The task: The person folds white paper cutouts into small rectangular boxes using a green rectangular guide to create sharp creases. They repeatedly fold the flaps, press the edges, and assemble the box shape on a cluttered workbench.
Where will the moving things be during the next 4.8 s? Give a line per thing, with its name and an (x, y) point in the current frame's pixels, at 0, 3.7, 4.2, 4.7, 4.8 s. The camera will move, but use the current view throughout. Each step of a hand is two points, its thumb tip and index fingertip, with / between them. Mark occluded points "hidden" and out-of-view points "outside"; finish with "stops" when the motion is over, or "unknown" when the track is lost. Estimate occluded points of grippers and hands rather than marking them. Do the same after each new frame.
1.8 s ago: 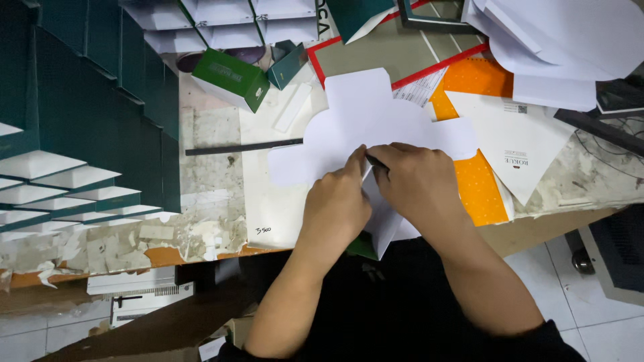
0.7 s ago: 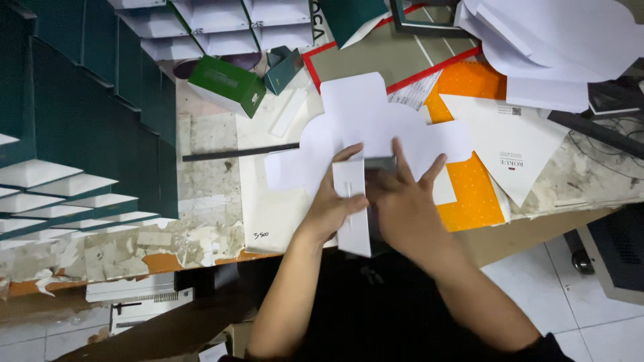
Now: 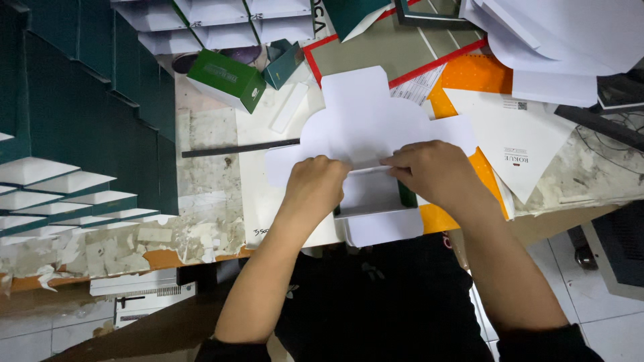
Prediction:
right hand: (392, 174)/(388, 164) (396, 248)/(390, 204) (394, 248)/(391, 207) (406, 245)/(389, 205) (414, 239)/(389, 204)

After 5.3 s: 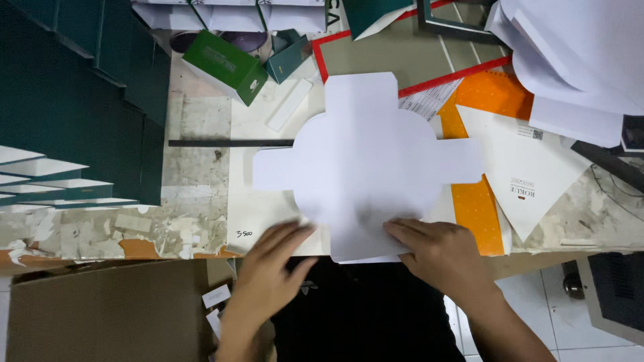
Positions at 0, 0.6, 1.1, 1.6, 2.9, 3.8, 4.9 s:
left hand: (313, 261)/(314, 233) (344, 213)/(327, 176) (347, 219)/(362, 193) (335, 199)/(366, 144) (352, 179)/(332, 141) (349, 212)/(331, 161) (341, 238)/(347, 236)
right hand: (408, 247)/(388, 227) (388, 212)/(397, 181) (378, 228)/(381, 201) (393, 196)/(387, 195) (396, 179)/(397, 153) (399, 181)/(396, 152) (425, 190)/(401, 189)

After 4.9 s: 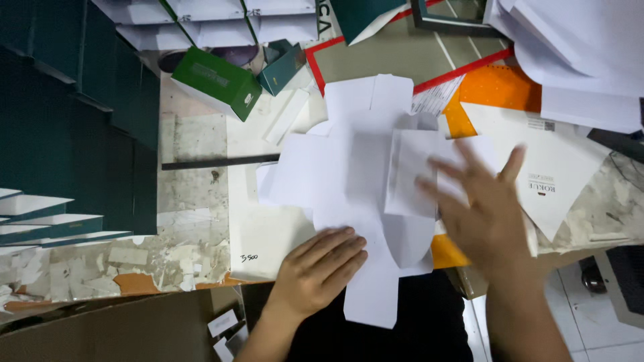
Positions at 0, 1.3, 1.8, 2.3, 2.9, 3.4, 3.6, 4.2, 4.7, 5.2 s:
white paper box cutout with green flaps: (370, 176) (372, 157) (373, 161) (373, 164) (375, 164) (373, 161) (379, 163) (377, 186) (388, 174) (385, 174)
left hand: (358, 255)/(364, 252) (366, 235)/(368, 214) (360, 219)/(372, 194) (360, 189)/(365, 159) (374, 185)/(353, 151) (374, 207)/(346, 163) (322, 201)/(312, 156) (355, 238)/(361, 234) (348, 239)/(365, 239) (361, 223)/(346, 181)
right hand: (444, 194)/(418, 195) (393, 228)/(391, 214) (391, 229)/(390, 192) (386, 186)/(387, 148) (396, 197)/(393, 164) (389, 191)/(389, 163) (384, 189)/(380, 154) (454, 215)/(433, 188) (422, 234)/(414, 232) (406, 219)/(437, 186)

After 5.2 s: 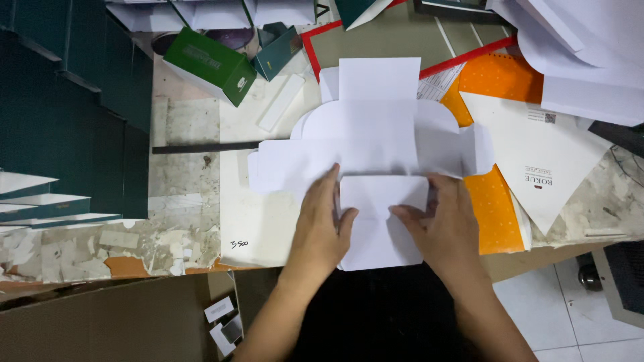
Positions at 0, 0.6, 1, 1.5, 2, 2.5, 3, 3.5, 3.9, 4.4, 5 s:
white paper box cutout with green flaps: (378, 161) (379, 160) (379, 160) (376, 157) (376, 157) (375, 158) (379, 155) (377, 158) (368, 175) (380, 150) (370, 149)
left hand: (352, 211)/(337, 167) (356, 210)/(365, 187) (355, 194)/(369, 172) (354, 163)/(355, 133) (346, 159)/(349, 128) (430, 198)/(409, 142) (355, 176)/(338, 142) (342, 172)/(332, 133) (286, 207)/(280, 171) (368, 220)/(370, 226) (367, 225)/(364, 196)
right hand: (398, 208)/(431, 175) (395, 211)/(396, 185) (405, 199)/(402, 183) (404, 159)/(414, 125) (388, 170)/(383, 145) (414, 176)/(412, 143) (365, 180)/(360, 157) (392, 165)/(393, 132) (446, 171)/(434, 174) (402, 228)/(385, 223) (394, 228)/(408, 225)

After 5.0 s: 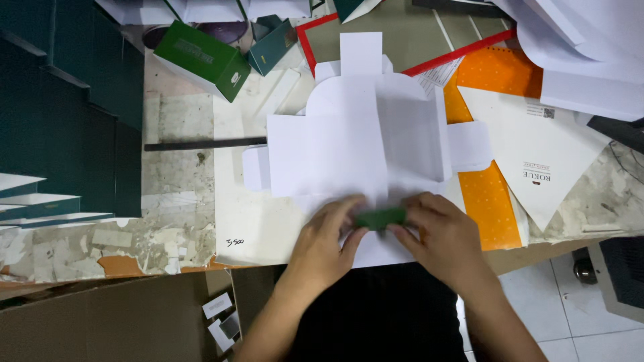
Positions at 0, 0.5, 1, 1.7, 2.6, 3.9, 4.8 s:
white paper box cutout with green flaps: (366, 148) (366, 149) (366, 150) (367, 148) (369, 148) (364, 163) (370, 193)
left hand: (364, 225)/(361, 196) (362, 220)/(369, 208) (354, 201)/(369, 168) (355, 174)/(355, 140) (389, 201)/(352, 145) (417, 237)/(417, 211) (309, 223)/(297, 173)
right hand: (391, 228)/(405, 224) (387, 230)/(385, 203) (384, 218)/(384, 180) (374, 171)/(376, 155) (396, 182)/(394, 148) (442, 205)/(440, 170) (432, 214)/(447, 173)

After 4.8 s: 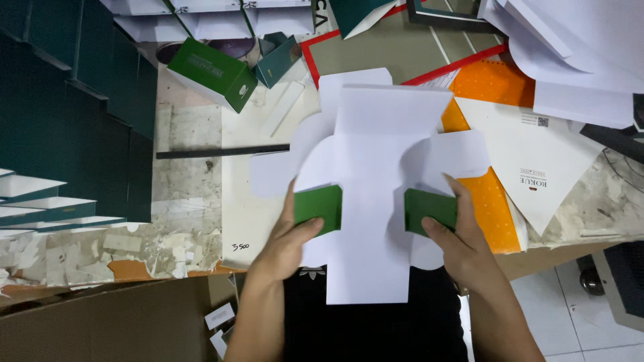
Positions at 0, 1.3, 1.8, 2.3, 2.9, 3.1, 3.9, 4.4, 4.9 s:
white paper box cutout with green flaps: (372, 196) (371, 204) (373, 209) (370, 213) (370, 209) (374, 210) (373, 209) (385, 222) (381, 177)
left hand: (314, 225)/(302, 177) (337, 214)/(330, 156) (331, 215)/(332, 168) (343, 197)/(338, 167) (344, 176)/(351, 177) (338, 177)/(346, 181) (335, 174)/(345, 181) (344, 199)/(394, 148) (339, 190)/(325, 191)
right hand: (432, 216)/(446, 177) (416, 188)/(410, 176) (409, 190)/(409, 160) (406, 194)/(413, 174) (419, 180)/(414, 180) (424, 173)/(422, 179) (415, 174)/(417, 177) (412, 187)/(415, 164) (418, 207)/(445, 171)

